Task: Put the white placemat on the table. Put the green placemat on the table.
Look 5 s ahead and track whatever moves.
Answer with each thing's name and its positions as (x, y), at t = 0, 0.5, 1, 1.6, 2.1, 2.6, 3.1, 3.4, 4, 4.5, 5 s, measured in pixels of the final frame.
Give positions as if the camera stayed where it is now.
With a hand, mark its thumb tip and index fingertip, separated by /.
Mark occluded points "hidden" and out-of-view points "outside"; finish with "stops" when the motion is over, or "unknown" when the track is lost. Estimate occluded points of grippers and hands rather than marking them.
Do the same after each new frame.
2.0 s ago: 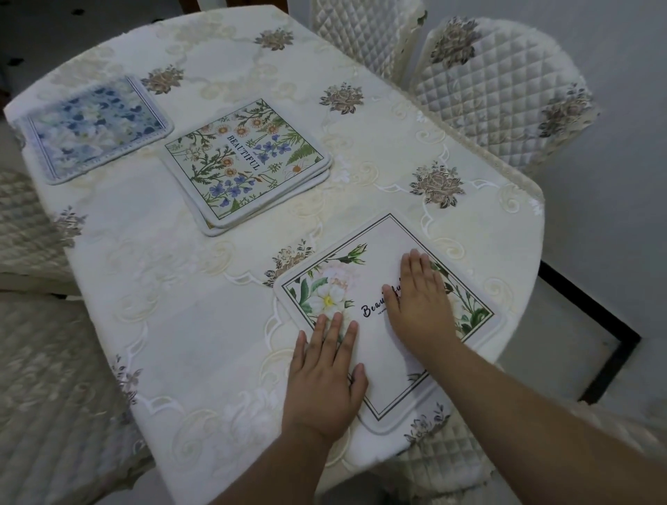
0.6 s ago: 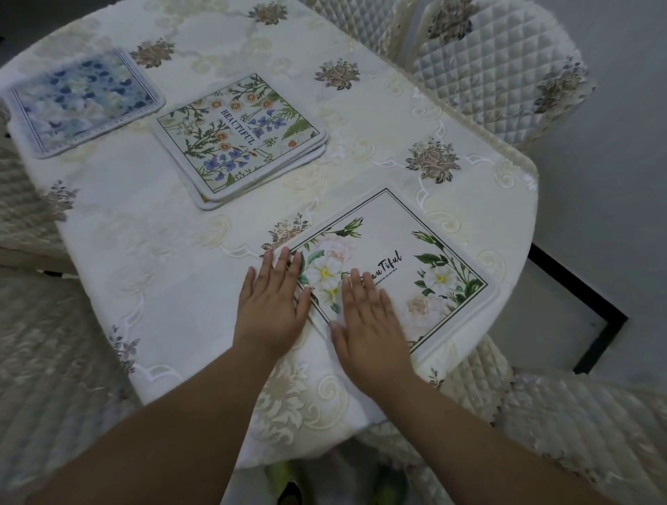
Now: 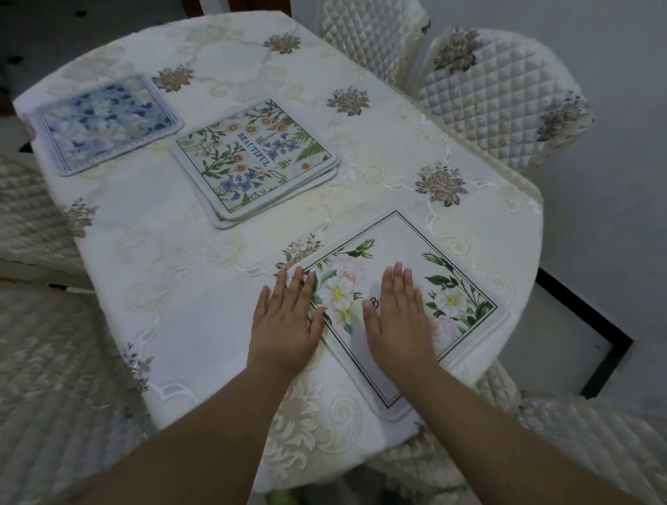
green wildflower placemat: (253, 157) (253, 157) (253, 153) (273, 182) (316, 246) (326, 252) outside hidden hidden hidden hidden
left hand: (319, 307)/(307, 272) (295, 280)/(293, 258) (244, 234)/(243, 214) (295, 250)/(301, 235) (328, 318)/(343, 321) (129, 265)/(120, 183) unknown
right hand: (371, 302)/(394, 269) (361, 279)/(380, 249) (361, 279)/(377, 250) (360, 274)/(367, 248) (365, 270)/(371, 229) (488, 315)/(517, 198) unknown

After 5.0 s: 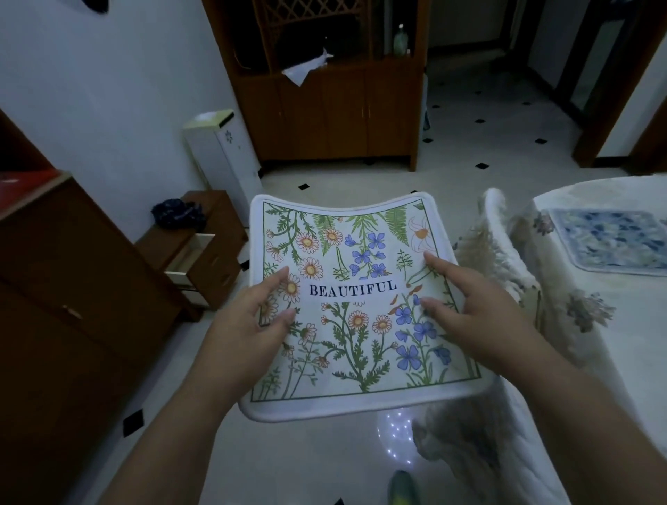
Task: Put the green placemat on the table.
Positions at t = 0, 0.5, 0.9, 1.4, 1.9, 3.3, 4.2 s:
green wildflower placemat: (354, 300) (384, 220) (386, 181) (367, 142) (392, 117) (502, 67) (616, 50)
left hand: (291, 309)/(286, 266) (335, 224)/(332, 193) (348, 180)/(350, 157) (337, 140)/(342, 123) (367, 112)/(372, 98) (488, 61)/(500, 49) (600, 42)/(618, 31)
right hand: (422, 299)/(425, 249) (436, 220)/(441, 185) (429, 183)/(439, 155) (399, 145)/(411, 124) (420, 123)/(433, 105) (518, 74)/(540, 61) (635, 57)/(663, 45)

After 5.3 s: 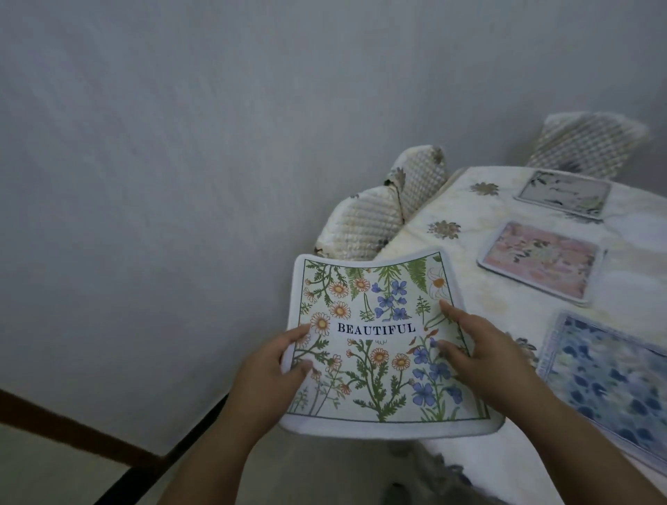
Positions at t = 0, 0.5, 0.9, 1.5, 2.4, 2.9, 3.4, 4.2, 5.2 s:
green wildflower placemat: (378, 339) (407, 280) (421, 285) (415, 301) (417, 306) stops
left hand: (308, 358)/(310, 327) (340, 282)/(357, 254) (365, 274)/(382, 257) (361, 274)/(379, 266) (376, 297)/(382, 280) (374, 299)/(377, 280) (390, 313)/(401, 299) (413, 264)/(416, 252) (406, 280)/(411, 265)
right hand: (438, 339)/(442, 298) (450, 275)/(455, 256) (457, 291)/(467, 272) (437, 309)/(463, 293) (397, 303)/(407, 297) (420, 324)/(438, 312) (422, 325)/(442, 316) (422, 329)/(441, 316) (426, 275)/(442, 268)

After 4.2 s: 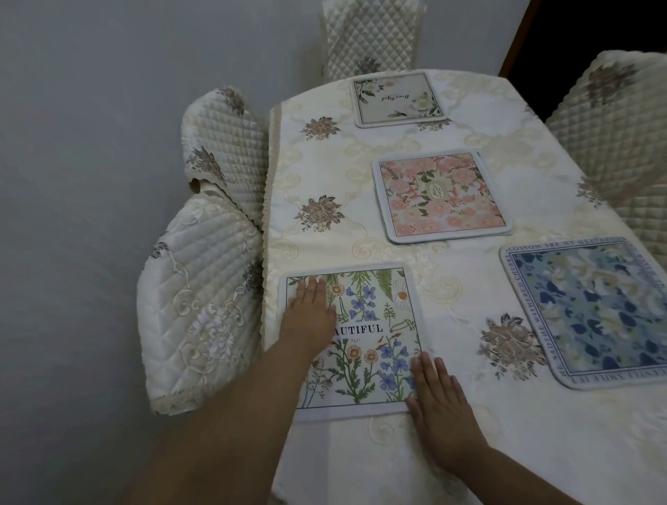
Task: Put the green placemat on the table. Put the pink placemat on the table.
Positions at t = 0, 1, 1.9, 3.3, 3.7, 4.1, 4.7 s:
green wildflower placemat: (351, 335) (349, 338) (350, 354) stops
pink floral placemat: (440, 194) (440, 194) (441, 193) (454, 234) (487, 261) (524, 354) (333, 411)
left hand: (330, 302)/(318, 278) (337, 333)/(325, 303) (338, 336)/(326, 303) (338, 320)/(330, 300) (397, 304)/(395, 293) (470, 480)/(460, 407) unknown
right hand: (412, 397)/(419, 359) (359, 310)/(368, 283) (391, 240)/(406, 229) (478, 285)/(475, 253) (641, 358)/(612, 296) outside outside

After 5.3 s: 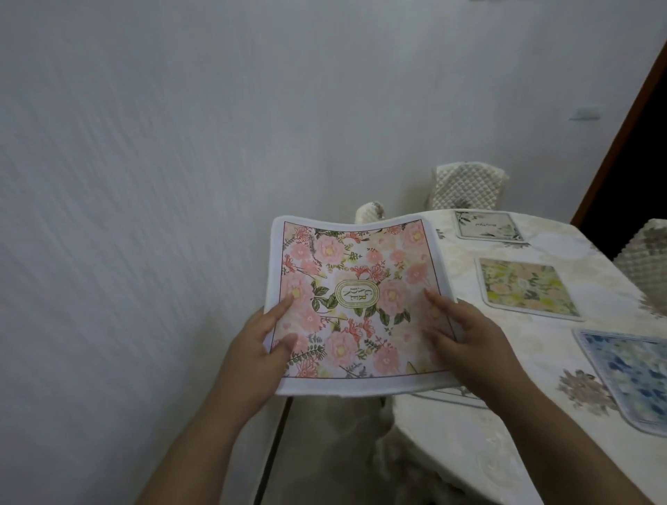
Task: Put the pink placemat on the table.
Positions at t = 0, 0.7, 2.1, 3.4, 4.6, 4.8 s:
pink floral placemat: (357, 302) (334, 244) (437, 220) (427, 243) (433, 260) (433, 260)
left hand: (293, 331)/(294, 296) (283, 254)/(286, 229) (409, 215)/(423, 204) (411, 224)/(427, 226) (411, 243)/(423, 242) (413, 240)/(426, 242)
right hand: (428, 328)/(427, 289) (376, 267)/(382, 243) (440, 244)/(461, 237) (415, 259)/(434, 258) (414, 273)/(433, 275) (414, 274)/(433, 275)

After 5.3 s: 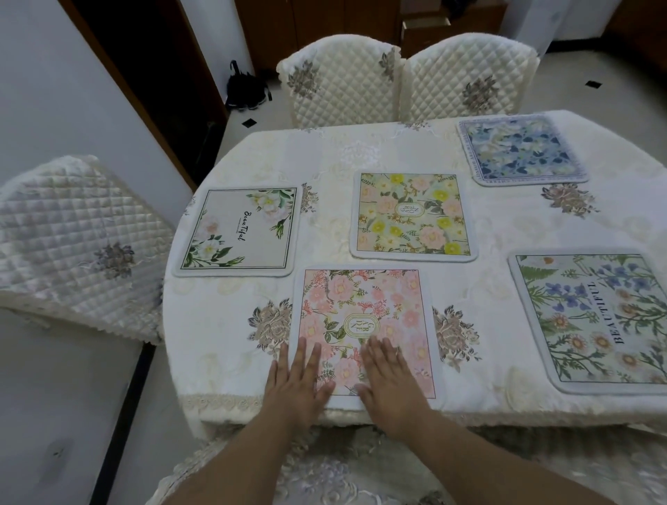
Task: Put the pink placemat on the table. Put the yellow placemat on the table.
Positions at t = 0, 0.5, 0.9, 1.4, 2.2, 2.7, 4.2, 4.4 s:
pink floral placemat: (362, 331) (363, 330) (365, 328) (366, 327) (370, 321) (379, 313) stops
yellow floral placemat: (411, 213) (411, 213) (411, 213) (411, 213) (411, 213) (414, 211) outside outside
left hand: (332, 380)/(316, 342) (338, 369)/(321, 333) (333, 367)/(321, 335) (338, 300)/(323, 275) (340, 297)/(318, 275) (348, 285)/(333, 264) outside outside
right hand: (359, 380)/(366, 342) (404, 381)/(412, 344) (403, 381)/(411, 344) (404, 380)/(412, 343) (377, 291)/(385, 267) (426, 264)/(428, 253) outside outside

